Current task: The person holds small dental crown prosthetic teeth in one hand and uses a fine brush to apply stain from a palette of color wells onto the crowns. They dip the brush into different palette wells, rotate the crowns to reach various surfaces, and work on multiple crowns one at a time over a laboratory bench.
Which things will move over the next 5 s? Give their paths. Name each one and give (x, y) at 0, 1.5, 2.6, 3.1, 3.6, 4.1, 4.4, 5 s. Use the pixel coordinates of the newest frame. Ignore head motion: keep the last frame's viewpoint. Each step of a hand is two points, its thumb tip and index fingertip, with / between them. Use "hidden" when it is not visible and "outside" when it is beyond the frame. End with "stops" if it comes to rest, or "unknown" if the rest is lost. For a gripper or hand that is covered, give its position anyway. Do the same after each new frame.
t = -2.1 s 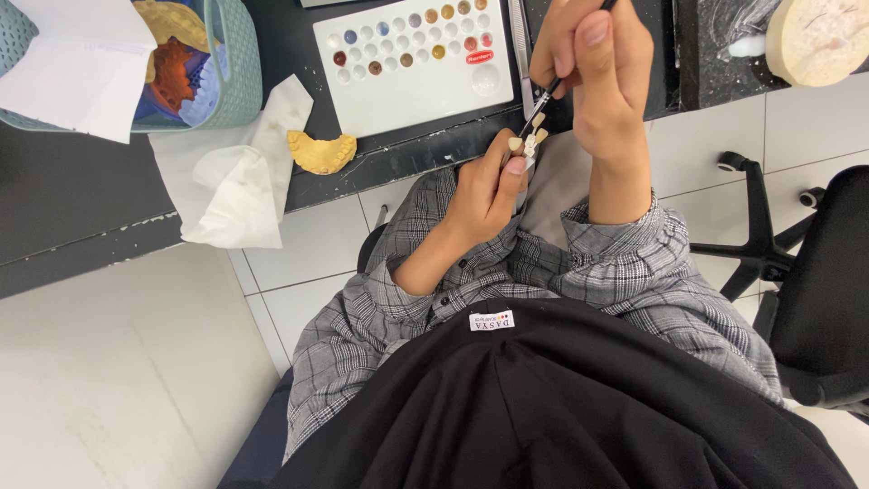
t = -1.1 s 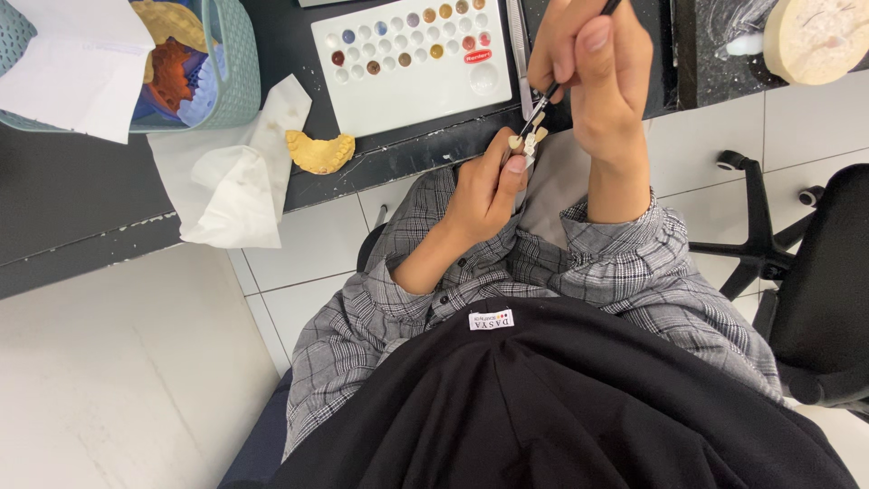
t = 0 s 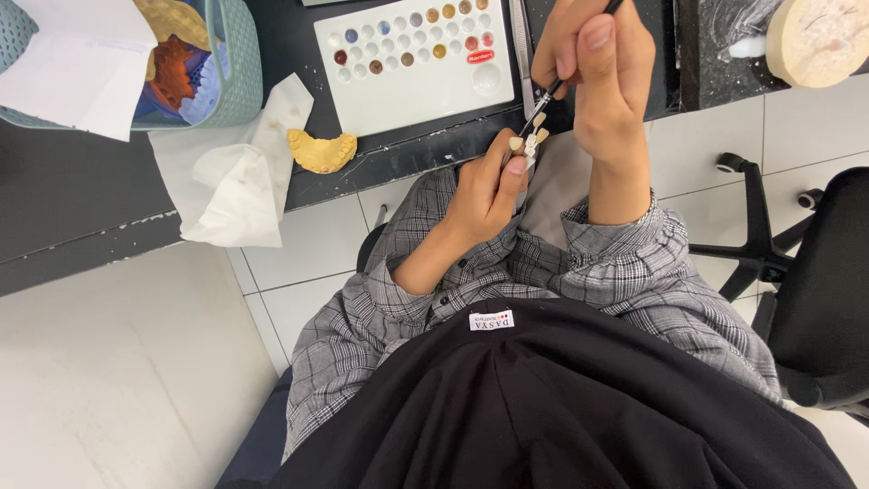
fine black-handled brush: (572, 65) (567, 65) (581, 51) (600, 134) (584, 156) (581, 161) (599, 109) (588, 49)
bunch of dental crowns on metal holders: (528, 141) (531, 142) (531, 152) (491, 198) (464, 207) (459, 200) (446, 174) (344, 185)
left hand: (520, 159)/(522, 160) (522, 158)/(525, 155) (520, 170)/(524, 167) (487, 210)/(487, 200) (467, 225)/(466, 216) (468, 206)/(471, 201) (457, 186)/(457, 190) (369, 192)/(365, 178)
right hand: (603, 27)/(566, 61) (595, 33)/(562, 61) (639, 8)/(597, 34) (543, 167)/(554, 138) (477, 198)/(527, 162) (474, 193)/(524, 156) (585, 96)/(545, 96) (554, 37)/(566, 21)

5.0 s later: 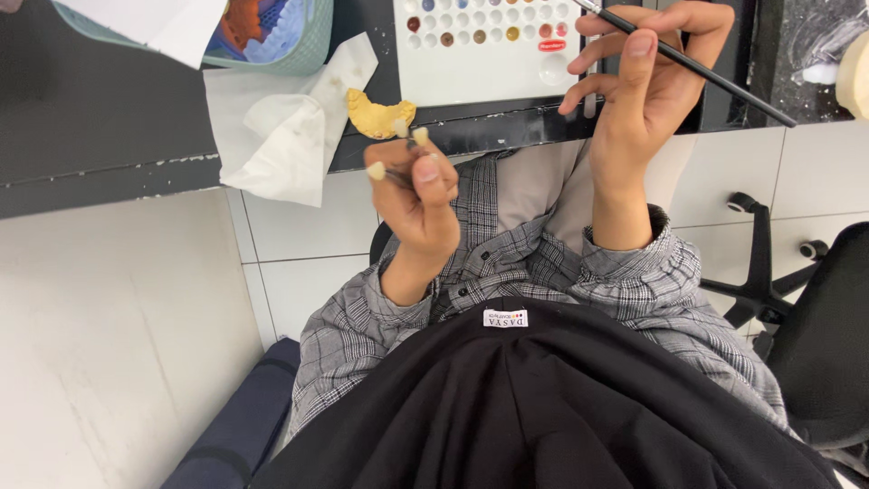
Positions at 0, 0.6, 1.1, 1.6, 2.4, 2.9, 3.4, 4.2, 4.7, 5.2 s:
fine black-handled brush: (672, 54) (580, 68) (530, 44) (532, 46) (566, 48) (546, 219) (542, 226) stops
bunch of dental crowns on metal holders: (402, 153) (411, 156) (449, 141) (454, 143) (454, 144) (463, 148) stops
left hand: (427, 163)/(422, 150) (432, 170)/(431, 157) (462, 157)/(465, 159) (463, 159)/(469, 159) (463, 159)/(469, 159) (472, 163)/(473, 161) (476, 168)/(477, 164) stops
right hand: (643, 37)/(654, 25) (565, 58)/(579, 45) (501, 28)/(505, 29) (498, 24)/(500, 24) (540, 26)/(544, 19) (540, 206)/(573, 194) (528, 215)/(560, 200) stops

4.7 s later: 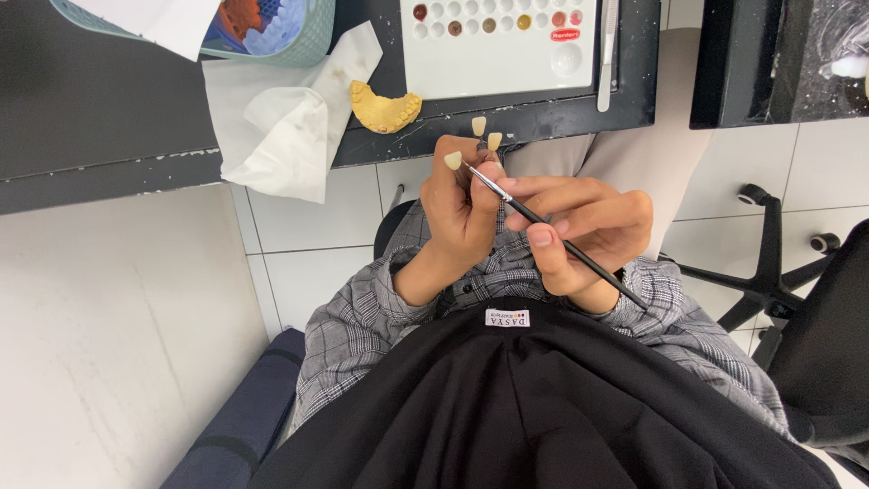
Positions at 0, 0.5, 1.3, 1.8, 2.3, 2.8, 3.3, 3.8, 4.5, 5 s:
fine black-handled brush: (554, 234) (554, 232) (553, 235) (553, 242) (553, 244) (580, 199) (676, 113) (666, 110) (673, 118) (678, 113)
bunch of dental crowns on metal holders: (475, 151) (474, 151) (476, 151) (475, 152) (476, 154) (492, 158) (537, 183) (540, 185) stops
left hand: (485, 168)/(485, 160) (483, 168)/(484, 158) (486, 164)/(483, 157) (487, 162)/(481, 157) (486, 164)/(480, 159) (500, 168)/(496, 164) (539, 198)/(533, 191) (545, 200)/(539, 191) stops
right hand: (540, 219)/(573, 208) (539, 218)/(574, 207) (538, 222)/(573, 210) (538, 230)/(565, 221) (538, 235)/(572, 226) (592, 209)/(613, 188) (791, 46)/(686, 93) (760, 56)/(674, 88) (775, 58)/(683, 94) (766, 60)/(681, 93)

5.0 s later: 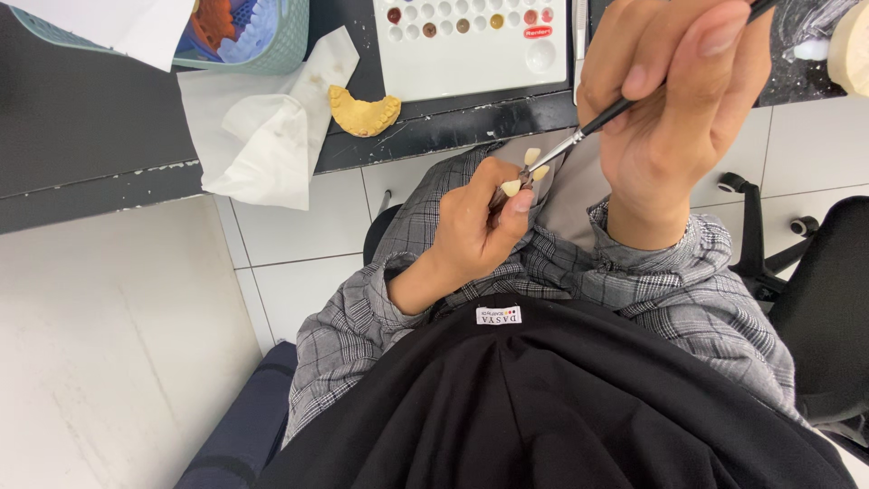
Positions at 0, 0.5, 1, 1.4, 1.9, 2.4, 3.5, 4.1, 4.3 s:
fine black-handled brush: (644, 91) (646, 97) (647, 100) (592, 90) (594, 90) (568, 78) (576, 82) (583, 88) (589, 88)
right hand: (721, 33)/(646, 72) (715, 48)/(637, 79) (713, 47)/(627, 74) (598, 75)/(561, 106) (583, 68)/(558, 100) (530, 80)/(535, 109) (538, 75)/(537, 104) (592, 69)/(552, 101) (600, 61)/(557, 98)

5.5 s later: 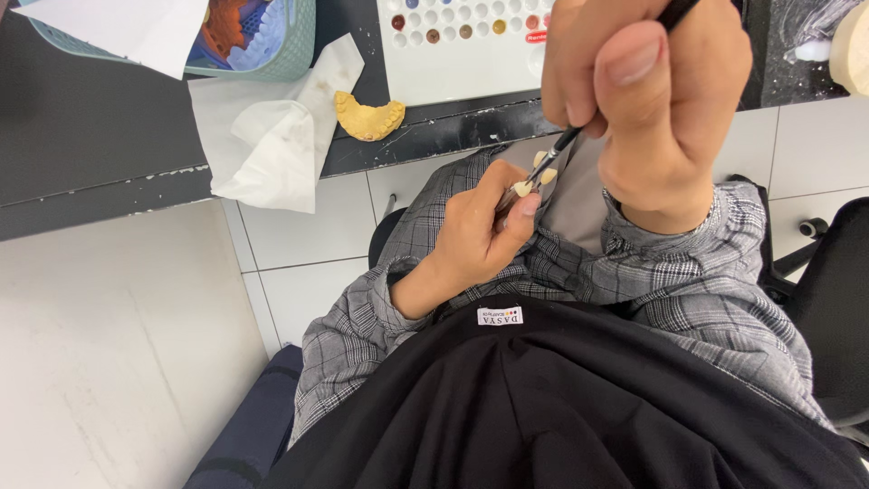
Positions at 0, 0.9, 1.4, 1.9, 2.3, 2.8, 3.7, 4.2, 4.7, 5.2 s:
fine black-handled brush: (606, 92) (617, 95) (613, 92) (704, 117) (704, 129) (707, 127) (706, 127) (706, 128) (718, 19) (610, 48)
bunch of dental crowns on metal holders: (534, 179) (533, 182) (532, 182) (522, 211) (524, 213) (524, 213) (526, 213) (526, 212) (527, 204) (510, 178)
left hand: (534, 200)/(527, 189) (535, 200)/(527, 192) (532, 199)/(525, 191) (529, 219)/(522, 210) (530, 222)/(524, 211) (530, 220)/(524, 212) (532, 221)/(523, 212) (533, 221)/(524, 211) (531, 216)/(526, 208) (514, 192)/(514, 183)
right hand: (632, 52)/(573, 91) (655, 58)/(590, 101) (646, 55)/(588, 93) (788, 93)/(675, 110) (745, 143)/(644, 140) (762, 132)/(652, 137) (759, 130)/(655, 132) (768, 126)/(660, 128) (750, 25)/outside (577, 38)/(590, 21)

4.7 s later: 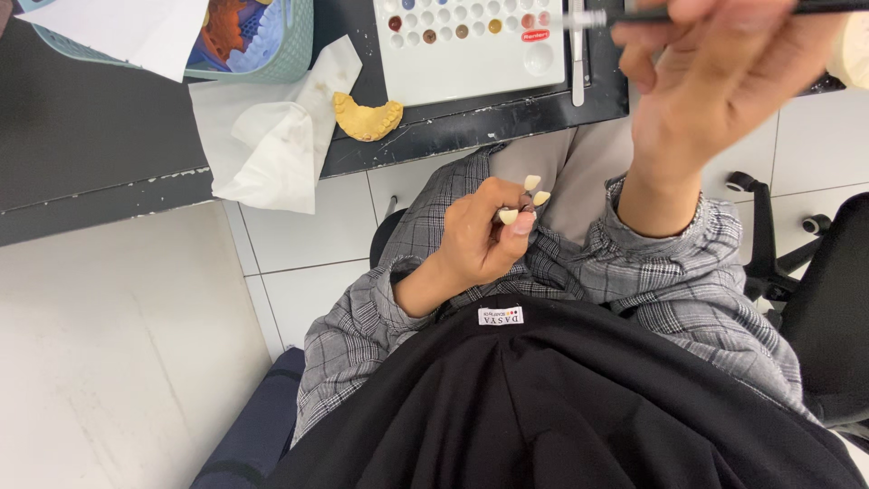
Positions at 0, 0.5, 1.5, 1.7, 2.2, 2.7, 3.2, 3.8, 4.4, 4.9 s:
fine black-handled brush: (713, 12) (606, 45) (619, 50) (624, 53) (441, 98) (420, 73) (446, 53) (438, 98) (627, 36) (606, 41)
bunch of dental crowns on metal holders: (525, 202) (508, 177) (510, 168) (510, 170) (507, 215) (500, 215) (499, 211) (499, 207) (499, 145) (494, 125)
left hand: (529, 214)/(524, 206) (512, 190)/(512, 182) (514, 183)/(512, 179) (515, 182)/(514, 179) (512, 224)/(510, 216) (504, 225)/(505, 215) (505, 221)/(504, 211) (504, 215)/(501, 204) (505, 155)/(505, 156) (501, 137)/(498, 142)
right hand: (744, 18)/outside (573, 34)/(585, 17) (590, 31)/(618, 29) (594, 34)/(632, 32) (426, 95)/(435, 91) (391, 68)/(426, 70) (422, 34)/(461, 58) (447, 101)/(448, 94) (607, 23)/(641, 25) (587, 29)/(623, 30)

